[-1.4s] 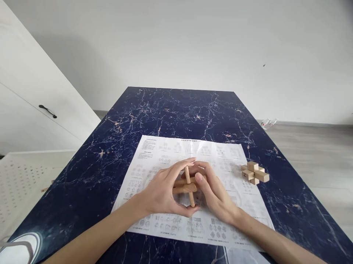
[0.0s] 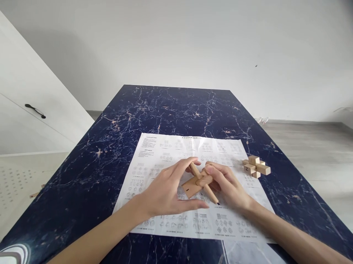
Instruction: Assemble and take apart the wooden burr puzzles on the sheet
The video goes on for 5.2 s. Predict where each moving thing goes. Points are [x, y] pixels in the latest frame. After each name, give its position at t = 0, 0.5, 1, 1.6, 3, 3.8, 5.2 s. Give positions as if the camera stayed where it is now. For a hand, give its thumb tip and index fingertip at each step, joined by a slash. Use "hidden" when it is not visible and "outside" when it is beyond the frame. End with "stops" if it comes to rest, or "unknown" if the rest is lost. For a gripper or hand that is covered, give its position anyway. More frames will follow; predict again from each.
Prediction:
flat notched wooden puzzle piece marked 3: [200, 182] [197, 177] [189, 175] [195, 163] [189, 175] [191, 178] [193, 176]
left hand: [211, 210]/[202, 161] [203, 186]/[197, 163] [200, 176]/[182, 173] [189, 162]/[195, 159] [206, 192]/[199, 175] [203, 200]/[201, 169] [201, 194]/[196, 159]
right hand: [204, 166]/[209, 185] [211, 164]/[207, 181] [196, 188]/[205, 194] [207, 162]/[212, 184] [194, 188]/[208, 198] [195, 191]/[208, 201] [194, 187]/[207, 199]

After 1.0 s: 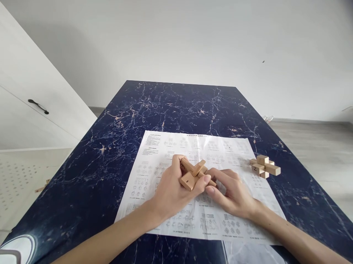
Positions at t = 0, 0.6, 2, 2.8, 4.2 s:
flat notched wooden puzzle piece marked 3: [196, 174] [202, 161] [197, 174] [199, 177] [200, 175]
flat slotted wooden puzzle piece marked 2: hidden hidden [200, 169] [204, 175] [202, 173]
left hand: [208, 175]/[188, 171] [198, 161]/[202, 158] [218, 193]/[207, 174] [215, 201]/[210, 168] [211, 194]/[203, 158]
right hand: [203, 188]/[212, 193] [215, 161]/[219, 184] [201, 187]/[216, 198] [203, 191]/[216, 201] [201, 187]/[214, 198]

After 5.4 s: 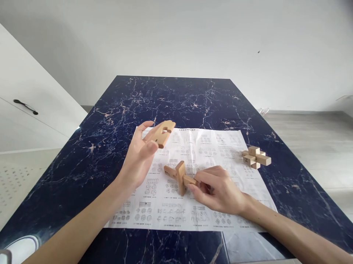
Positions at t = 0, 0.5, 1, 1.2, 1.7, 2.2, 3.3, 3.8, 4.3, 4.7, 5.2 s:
flat notched wooden puzzle piece marked 3: [181, 177] [182, 176] [185, 166] [187, 164] [184, 169] [184, 169] [200, 163] [202, 162] [209, 148] [208, 145] [206, 147]
flat notched wooden puzzle piece marked 1: [163, 134] [153, 137] [150, 138] stops
flat slotted wooden puzzle piece marked 2: [181, 178] [182, 178] [188, 168] [190, 166] [189, 171] [189, 173] [182, 166] [179, 164] [170, 150] [164, 151] [149, 146]
left hand: [160, 140]/[155, 125] [163, 145]/[148, 132] [177, 154]/[171, 131] [196, 202]/[193, 142] [197, 199]/[197, 149] [196, 199]/[196, 150] [191, 189]/[187, 144] [189, 186]/[186, 143] [180, 167]/[171, 132] [175, 157]/[161, 142] [160, 148]/[145, 136]
right hand: [190, 185]/[209, 195] [190, 184]/[207, 193] [196, 166]/[213, 181] [199, 163]/[212, 180] [198, 166]/[212, 181] [199, 166]/[213, 182] [208, 157]/[225, 173] [210, 156]/[226, 171] [222, 144]/[235, 162] [218, 141]/[229, 159] [215, 143]/[227, 160]

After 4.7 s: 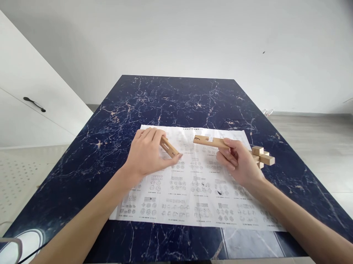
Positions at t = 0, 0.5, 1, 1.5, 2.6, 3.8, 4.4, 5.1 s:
flat notched wooden puzzle piece marked 3: [213, 142] [211, 144] [201, 153] [173, 138] [152, 146] hidden [137, 143] [137, 143]
flat slotted wooden puzzle piece marked 2: [169, 147] [154, 142] [143, 137] stops
wooden block burr puzzle: [261, 157] [261, 157] [261, 157] [261, 157] [261, 157] [261, 157] [254, 157] [245, 158]
left hand: [179, 154]/[166, 140] [165, 146]/[150, 133] [182, 152]/[179, 139] [176, 144]/[173, 142] [150, 134]/[148, 139] [162, 137]/[163, 134] [160, 136]/[160, 127] [170, 146]/[170, 134]
right hand: [222, 139]/[233, 157] [219, 141]/[231, 158] [211, 150]/[225, 168] [202, 156]/[207, 166] [200, 160]/[205, 170] [199, 161]/[204, 170] [238, 164]/[236, 158] [236, 165]/[240, 145]

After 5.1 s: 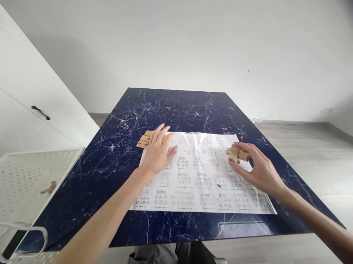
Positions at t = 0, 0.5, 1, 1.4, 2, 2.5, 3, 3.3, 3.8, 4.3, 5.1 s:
wooden block burr puzzle: [238, 154] [201, 154] [196, 153] [195, 153] [197, 157] [196, 154] [197, 157] [201, 162] [201, 162] [202, 163] [195, 152]
left hand: [177, 146]/[176, 137] [194, 158]/[194, 145] [202, 168]/[200, 148] [202, 168]/[197, 143] [205, 171]/[197, 145] [206, 166]/[196, 145] [207, 170]/[201, 144] [207, 167]/[206, 147] [206, 168]/[207, 144] [207, 171]/[208, 147] [203, 162]/[193, 138]
right hand: [231, 161]/[233, 145] [200, 163]/[203, 144] [198, 165]/[207, 148] [200, 161]/[199, 159] [202, 162]/[205, 168] [200, 163]/[201, 166] [202, 161]/[204, 166] [204, 160]/[201, 161] [205, 160]/[200, 161] [203, 160]/[201, 165] [198, 160]/[196, 155]

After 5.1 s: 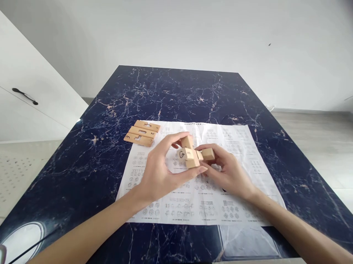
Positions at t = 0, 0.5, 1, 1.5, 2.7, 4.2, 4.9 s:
wooden block burr puzzle: [194, 154] [187, 148] [194, 157] [193, 157] [194, 164] [186, 174] [194, 145]
notched square wooden puzzle bar: [190, 152] [188, 146] [195, 155] [195, 155] [197, 160] [202, 172] [173, 137]
left hand: [205, 169]/[192, 136] [199, 161]/[190, 132] [207, 179]/[200, 139] [208, 179]/[199, 139] [213, 195]/[207, 143] [215, 208]/[218, 152] [186, 147]/[177, 124]
right hand: [198, 163]/[195, 155] [203, 150]/[204, 145] [202, 166]/[194, 170] [200, 166]/[192, 165] [201, 175]/[195, 177] [200, 168]/[209, 194] [203, 150]/[210, 164]

